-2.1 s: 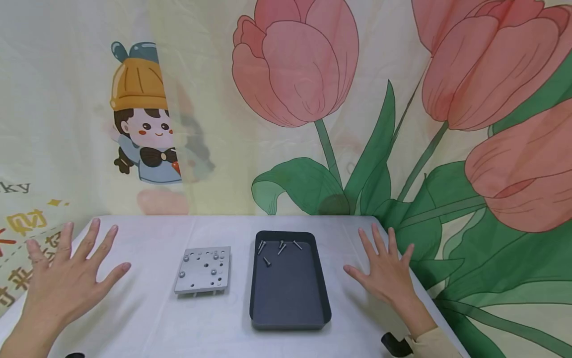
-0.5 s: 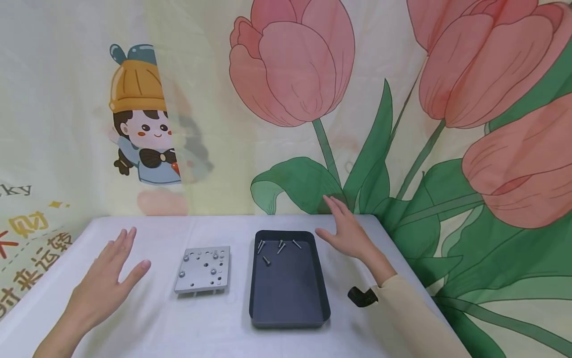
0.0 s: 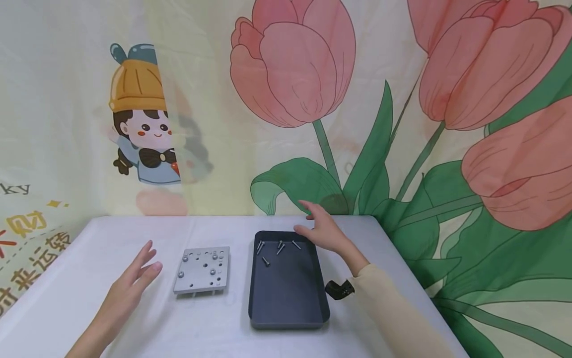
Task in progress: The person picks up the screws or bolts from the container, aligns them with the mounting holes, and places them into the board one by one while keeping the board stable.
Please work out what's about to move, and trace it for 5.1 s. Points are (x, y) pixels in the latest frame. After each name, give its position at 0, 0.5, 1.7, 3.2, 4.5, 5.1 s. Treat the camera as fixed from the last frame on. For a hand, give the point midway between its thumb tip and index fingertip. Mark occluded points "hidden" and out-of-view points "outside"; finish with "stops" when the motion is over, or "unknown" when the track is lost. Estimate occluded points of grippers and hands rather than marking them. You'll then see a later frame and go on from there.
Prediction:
left hand: (151, 254) (172, 268) (182, 275) stops
right hand: (295, 215) (277, 223) (265, 241) (263, 249) (262, 247) (258, 239)

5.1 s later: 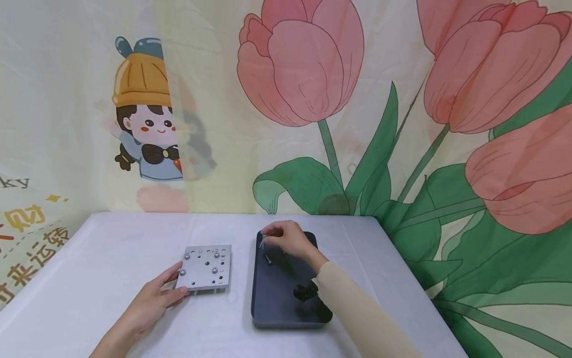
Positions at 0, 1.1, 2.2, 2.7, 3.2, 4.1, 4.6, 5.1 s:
silver screw: (263, 242) (228, 240) (199, 246) (198, 248) (194, 251) stops
right hand: (260, 238) (224, 237) (194, 243) (192, 245) (192, 251) (234, 230) (269, 229) (282, 234)

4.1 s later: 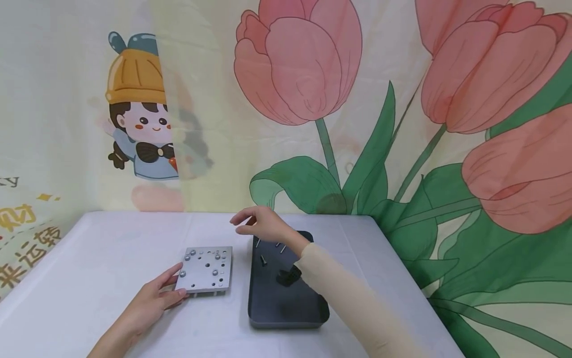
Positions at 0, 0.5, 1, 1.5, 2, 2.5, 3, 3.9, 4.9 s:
silver screw: (277, 245) (277, 245) (277, 245) (277, 245) (277, 244) (276, 246) (273, 242) (259, 234) (220, 239)
right hand: (230, 230) (266, 229) (279, 234) (277, 241) (275, 245) (276, 247) (273, 243) (256, 233) (216, 239)

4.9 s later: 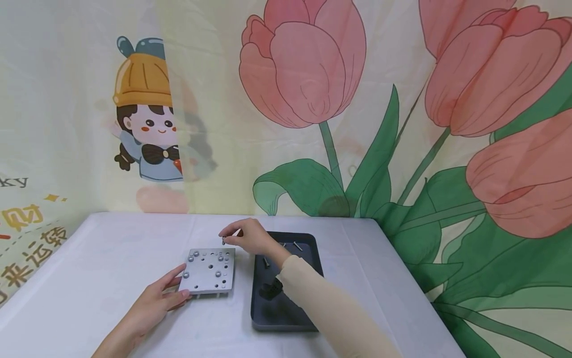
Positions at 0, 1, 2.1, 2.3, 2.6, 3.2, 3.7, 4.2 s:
silver screw: (223, 241) (212, 249) stops
right hand: (219, 240) (207, 249) (206, 253) (207, 252) (218, 246) (263, 238) (280, 240) (281, 246)

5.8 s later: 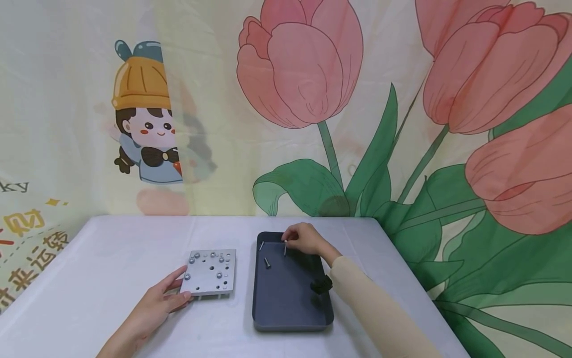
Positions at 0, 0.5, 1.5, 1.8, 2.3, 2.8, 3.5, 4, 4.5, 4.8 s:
silver screw: (285, 248) (278, 240) (247, 236) (241, 238) (234, 244) (230, 246) (228, 251) stops
right hand: (282, 244) (274, 237) (243, 234) (237, 236) (230, 240) (226, 244) (224, 248) (224, 254) (227, 254) (240, 243)

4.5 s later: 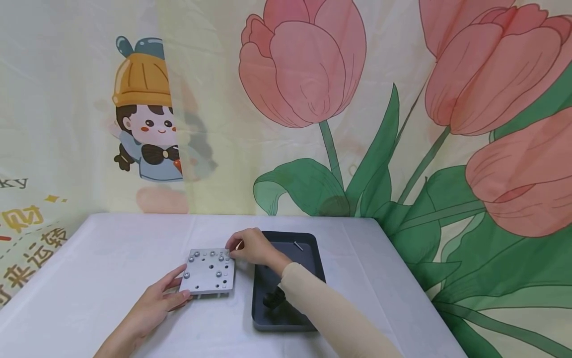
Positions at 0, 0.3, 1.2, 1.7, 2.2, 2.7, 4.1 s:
right hand: (226, 253) (240, 242) (267, 240) (261, 245) (262, 248) (261, 252) (261, 242)

